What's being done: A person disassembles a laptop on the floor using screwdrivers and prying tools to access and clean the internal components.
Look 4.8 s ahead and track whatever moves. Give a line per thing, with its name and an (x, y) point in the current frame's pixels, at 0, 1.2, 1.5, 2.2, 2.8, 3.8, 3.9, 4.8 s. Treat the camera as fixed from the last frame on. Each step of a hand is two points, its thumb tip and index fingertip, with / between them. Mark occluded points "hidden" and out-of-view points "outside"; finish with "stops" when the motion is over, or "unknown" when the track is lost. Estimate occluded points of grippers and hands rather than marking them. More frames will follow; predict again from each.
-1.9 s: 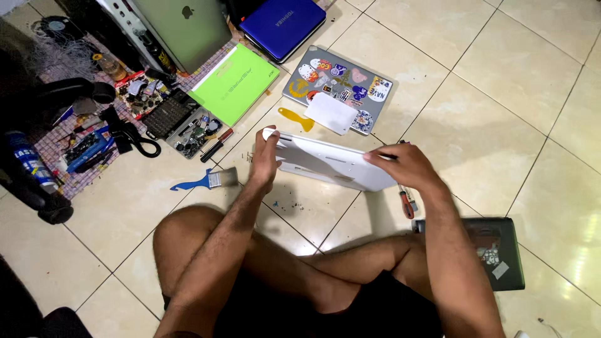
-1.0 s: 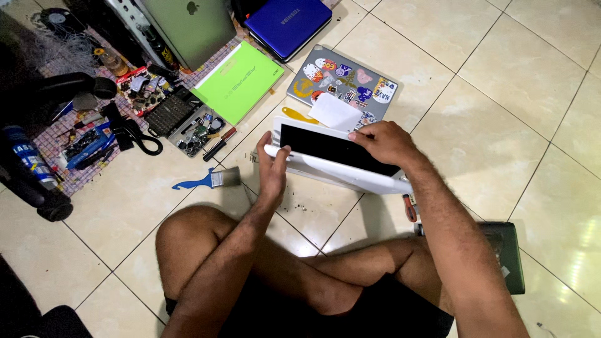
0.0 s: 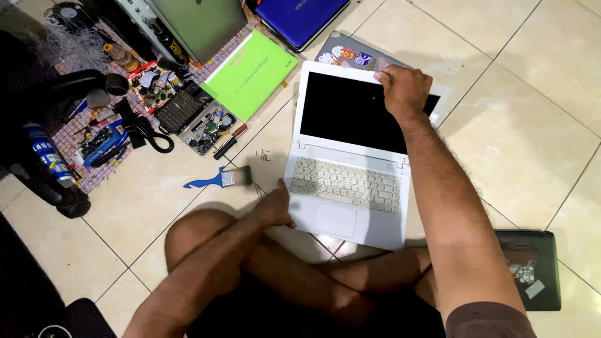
white laptop: (355, 153) (353, 150) (354, 151) (357, 156) (357, 156) (354, 164) stops
white keyboard top panel: (346, 195) (339, 193) (341, 194) (350, 200) (354, 200) (354, 207) stops
left hand: (298, 229)/(280, 182) (288, 145)/(295, 147) (288, 143)/(294, 148) (290, 158)/(292, 160) (297, 158)/(296, 162) (288, 175)/(293, 172) stops
right hand: (377, 74)/(382, 74) (338, 154)/(339, 154) (338, 152)/(340, 153) (335, 158)/(342, 156) (411, 160)/(409, 176) (307, 172)/(306, 169) (306, 173)/(307, 170) (298, 175)/(304, 173)

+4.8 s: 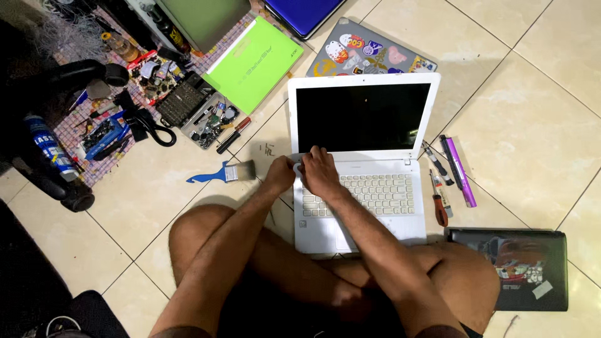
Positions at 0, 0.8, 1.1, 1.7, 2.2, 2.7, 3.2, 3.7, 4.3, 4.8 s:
white laptop: (357, 160) (357, 155) (359, 137) (359, 131) (357, 130) (357, 128) (363, 127) stops
white keyboard top panel: (359, 203) (357, 199) (346, 179) (353, 176) (351, 178) (352, 176) (361, 177) stops
left hand: (288, 172)/(293, 167) (291, 163)/(296, 158) (291, 138)/(297, 131) (296, 160)/(292, 153) (297, 171)/(288, 156) (301, 175)/(295, 164) (301, 156)/(298, 156) (311, 156)/(292, 142) (329, 151)/(320, 133) (292, 166)/(291, 143)
right hand: (299, 168)/(305, 166) (400, 183)/(418, 173) (396, 180)/(410, 171) (400, 190)/(416, 179) (404, 193)/(412, 187) (406, 189)/(413, 183) (432, 182)/(426, 182) (431, 175)/(423, 174) (432, 178)/(421, 180) (424, 181)/(419, 182)

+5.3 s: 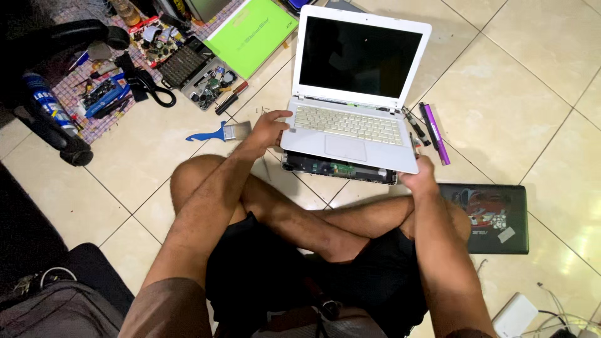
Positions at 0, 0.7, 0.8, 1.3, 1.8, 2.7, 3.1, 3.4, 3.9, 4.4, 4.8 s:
white keyboard top panel: (347, 133) (349, 128) (350, 130) (349, 125) (351, 123) (349, 125) (348, 125) (348, 118) (353, 106) (326, 90) (236, 38)
left hand: (288, 123)/(292, 112) (291, 119)/(293, 112) (291, 120)/(293, 113) (290, 117)/(292, 110) (289, 114)/(291, 110) (287, 116)/(289, 110) (286, 116)/(287, 110) (287, 109)/(288, 104) (279, 100)/(290, 90) (256, 67)/(260, 69) (175, 70)/(183, 71)
right hand: (414, 151)/(404, 148) (305, 146)/(310, 144) (298, 141)/(303, 139) (295, 144)/(303, 143) (327, 145)/(329, 146) (336, 151)/(344, 152) (337, 147)/(348, 149) (348, 147)/(360, 151) (408, 117)/(417, 114) (384, 115)/(392, 106) (391, 129)/(399, 123)

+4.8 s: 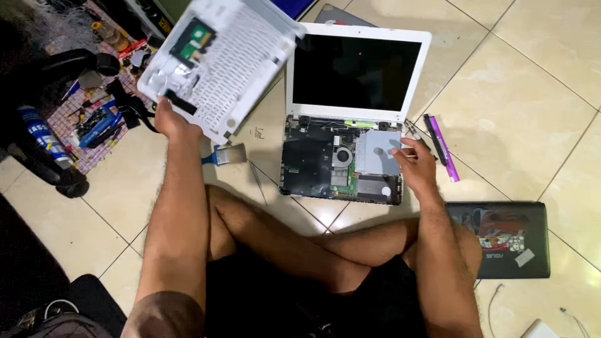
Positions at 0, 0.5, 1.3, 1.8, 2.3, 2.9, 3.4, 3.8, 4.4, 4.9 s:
white keyboard top panel: (222, 64) (217, 82) (215, 76) stops
blue-handled paintbrush: (218, 157) (218, 157) (218, 157) (218, 157) (201, 155) (245, 150) (296, 143) (280, 130) (273, 163) (297, 174)
left hand: (162, 100)/(171, 99) (171, 115)/(177, 117) (239, 124)/(237, 124) (243, 150)/(243, 146) (231, 161)/(231, 160) (244, 156)/(240, 158) (305, 138)/(303, 119) (290, 122)/(291, 111) (294, 144)/(283, 144) (291, 141)/(286, 128)
right hand: (393, 149)/(402, 140) (378, 158)/(385, 149) (371, 159)/(377, 151) (367, 168)/(373, 157) (368, 169)/(372, 159) (367, 166)/(371, 156) (315, 161)/(314, 141) (302, 140)/(296, 130) (295, 189)/(290, 179) (321, 202)/(311, 189)

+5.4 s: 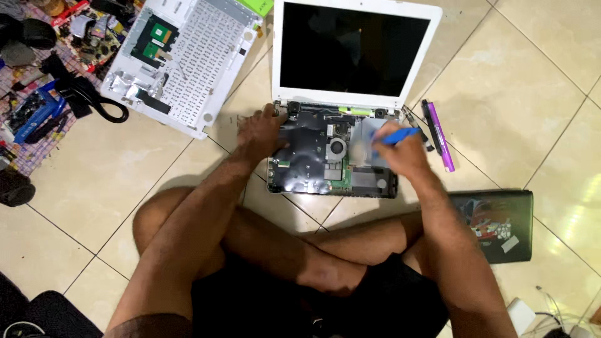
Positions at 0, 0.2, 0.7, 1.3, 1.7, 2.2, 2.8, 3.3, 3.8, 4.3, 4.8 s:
blue-handled paintbrush: (387, 141) (380, 161) (382, 142) (384, 126) (382, 143) (383, 154) (248, 123) (217, 165) (209, 165) stops
black insulating sheet: (301, 153) (301, 153) (301, 153) (243, 83) (167, 64) (174, 62) stops
black and silver precision screwdriver: (420, 131) (420, 131) (420, 131) (420, 131) (420, 131) (420, 131) (420, 131) (420, 131) (420, 131) (430, 116) (387, 134)
left hand: (285, 145)/(285, 120) (285, 144)/(284, 118) (286, 140)/(281, 125) (212, 70)/(209, 78) (162, 79)/(145, 86) (271, 96)/(273, 92) (238, 139)/(244, 135) (209, 174)/(199, 160) (265, 160)/(253, 156) (270, 142)/(261, 151) (298, 154)/(297, 146)
right hand: (371, 142)/(373, 138) (365, 168)/(369, 166) (373, 139)/(375, 136) (369, 120)/(371, 119) (363, 144)/(367, 144) (370, 150)/(372, 147) (341, 161)/(344, 146) (409, 149)/(410, 139) (409, 149)/(413, 144) (424, 125)/(430, 123) (383, 135)/(389, 127)

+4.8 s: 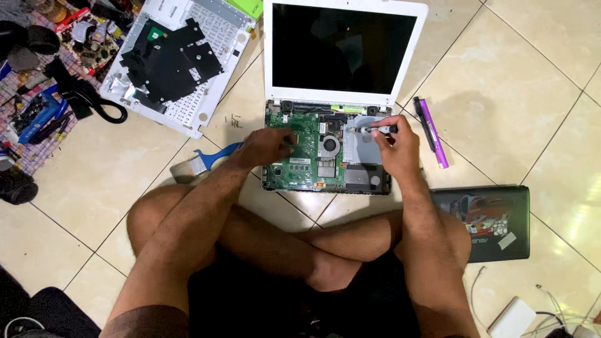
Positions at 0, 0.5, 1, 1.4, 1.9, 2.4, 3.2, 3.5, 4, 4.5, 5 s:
black and silver precision screwdriver: (377, 130) (369, 128) (357, 132) (358, 138) (360, 148) (352, 137) (361, 141) (380, 145) (400, 145) (375, 158) (375, 155)
left hand: (293, 151)/(292, 144) (291, 147)/(290, 144) (292, 145)/(292, 143) (292, 148)/(291, 145) (290, 151)/(291, 143) (290, 151)/(290, 145) (307, 146)/(308, 142) (341, 145)/(342, 138) (260, 134)/(249, 139) (245, 158)/(245, 157) (235, 144)/(227, 143)
right hand: (375, 131)/(380, 123) (366, 132)/(374, 125) (353, 136)/(360, 132) (350, 136)/(362, 138) (354, 136)/(346, 133) (358, 137)/(347, 130) (351, 136)/(355, 132) (368, 135)/(365, 130) (373, 134)/(376, 127) (364, 143)/(366, 136) (365, 139)/(366, 134)

